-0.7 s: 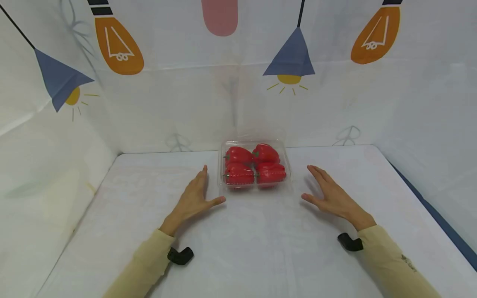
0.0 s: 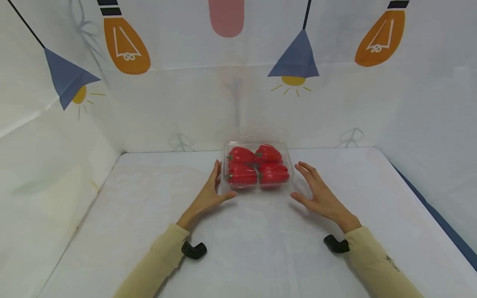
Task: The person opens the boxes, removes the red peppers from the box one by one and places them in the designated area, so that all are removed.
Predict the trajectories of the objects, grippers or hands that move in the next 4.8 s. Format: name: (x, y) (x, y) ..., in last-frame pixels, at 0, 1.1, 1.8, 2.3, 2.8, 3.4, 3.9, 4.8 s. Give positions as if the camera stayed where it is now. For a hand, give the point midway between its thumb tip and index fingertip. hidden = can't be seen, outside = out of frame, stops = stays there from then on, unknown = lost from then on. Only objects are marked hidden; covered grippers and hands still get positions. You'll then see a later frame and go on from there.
right hand: (296, 183) (281, 179) (285, 176) (288, 175) (289, 177) (288, 176) (287, 177) (293, 163)

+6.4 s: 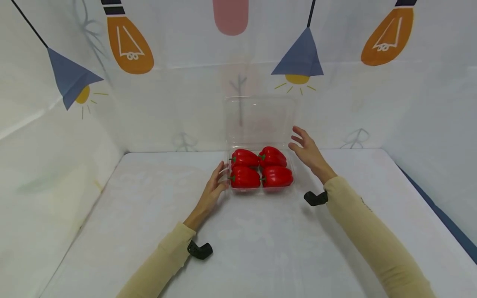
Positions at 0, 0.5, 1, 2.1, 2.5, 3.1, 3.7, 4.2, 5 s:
red bell pepper: (277, 177) (277, 177) (277, 177) (277, 176) (277, 175) (276, 174) (278, 172) (287, 162) (307, 154)
right hand: (294, 135) (291, 148) (278, 173) (275, 177) (275, 176) (276, 171) (280, 167) (292, 159) (314, 150)

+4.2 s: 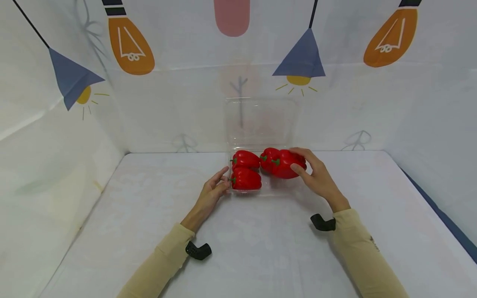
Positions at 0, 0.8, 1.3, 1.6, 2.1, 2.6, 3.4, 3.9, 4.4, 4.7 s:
red bell pepper: (288, 164) (308, 156) (314, 153) (313, 155) stops
right hand: (293, 161) (315, 151) (320, 149) (317, 150) (314, 152) stops

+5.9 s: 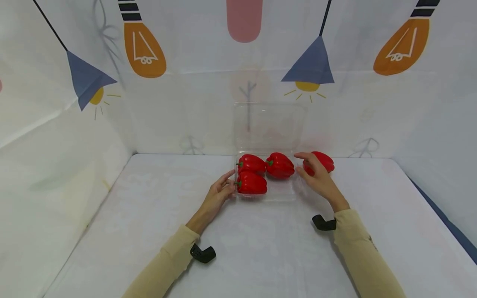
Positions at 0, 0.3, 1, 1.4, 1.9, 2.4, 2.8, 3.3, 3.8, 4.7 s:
red bell pepper: (279, 166) (279, 166) (279, 166) (280, 164) (280, 166) (281, 164) (285, 159) (289, 159) (298, 155) (327, 152)
right hand: (298, 164) (293, 165) (284, 165) (281, 165) (281, 166) (282, 163) (287, 161) (292, 162) (304, 158) (335, 153)

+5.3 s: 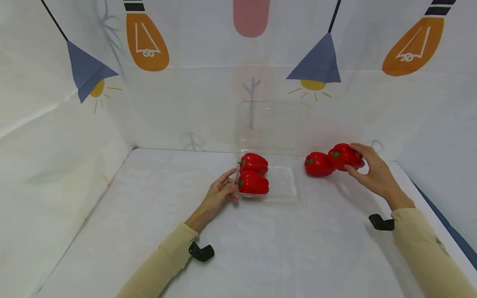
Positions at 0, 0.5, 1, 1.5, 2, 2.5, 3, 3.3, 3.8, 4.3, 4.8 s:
red bell pepper: (346, 157) (354, 161) (355, 165) stops
right hand: (353, 159) (361, 161) (361, 166) (358, 169) (358, 169) (359, 170) (358, 170) (358, 169) (356, 169) (356, 165) (344, 169)

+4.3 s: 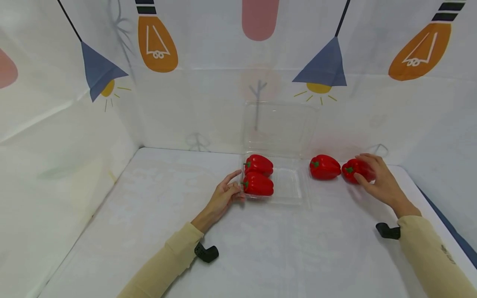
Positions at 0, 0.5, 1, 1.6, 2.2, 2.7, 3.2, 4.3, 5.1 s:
right hand: (361, 168) (349, 171) (332, 180) (315, 184) (296, 186) (282, 186) (268, 183) (257, 183) (256, 184)

